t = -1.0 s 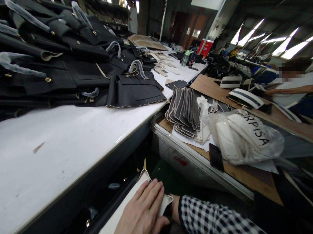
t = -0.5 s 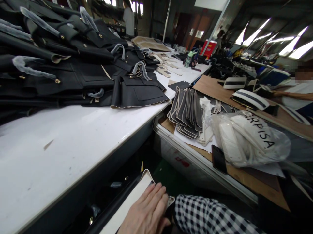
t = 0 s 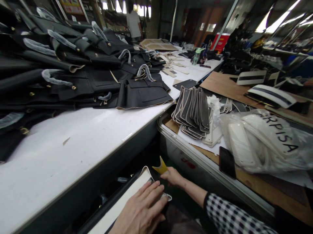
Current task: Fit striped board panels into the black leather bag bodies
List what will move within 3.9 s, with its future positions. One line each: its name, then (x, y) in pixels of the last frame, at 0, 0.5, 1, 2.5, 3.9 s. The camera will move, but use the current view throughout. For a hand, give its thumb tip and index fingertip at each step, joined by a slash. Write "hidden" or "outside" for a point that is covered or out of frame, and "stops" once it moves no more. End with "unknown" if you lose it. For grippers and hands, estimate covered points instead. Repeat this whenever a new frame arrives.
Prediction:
yellow forked scraper tool: (161, 168) (182, 206) (178, 206) (173, 205) (167, 202)
black bag with cream striped panel: (125, 205) (126, 204) (125, 203) (128, 197) (129, 196)
left hand: (161, 214)/(170, 197) (161, 213)/(169, 197) (161, 212)/(169, 197) (155, 208)/(166, 193) (158, 212)/(163, 188)
right hand: (165, 176)/(165, 174) (182, 202)/(188, 206) (178, 203)/(183, 209) (173, 202)/(176, 208) (163, 200)/(166, 210)

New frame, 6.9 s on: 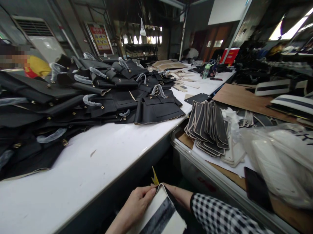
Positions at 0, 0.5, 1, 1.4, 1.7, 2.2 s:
yellow forked scraper tool: (156, 179) (161, 179) (166, 180) (172, 181) (170, 182) (169, 184)
left hand: (157, 189)/(162, 189) (158, 187)/(162, 194) (158, 189)/(159, 201) (158, 192)/(154, 177) (157, 193)/(158, 180) (157, 190)/(158, 193)

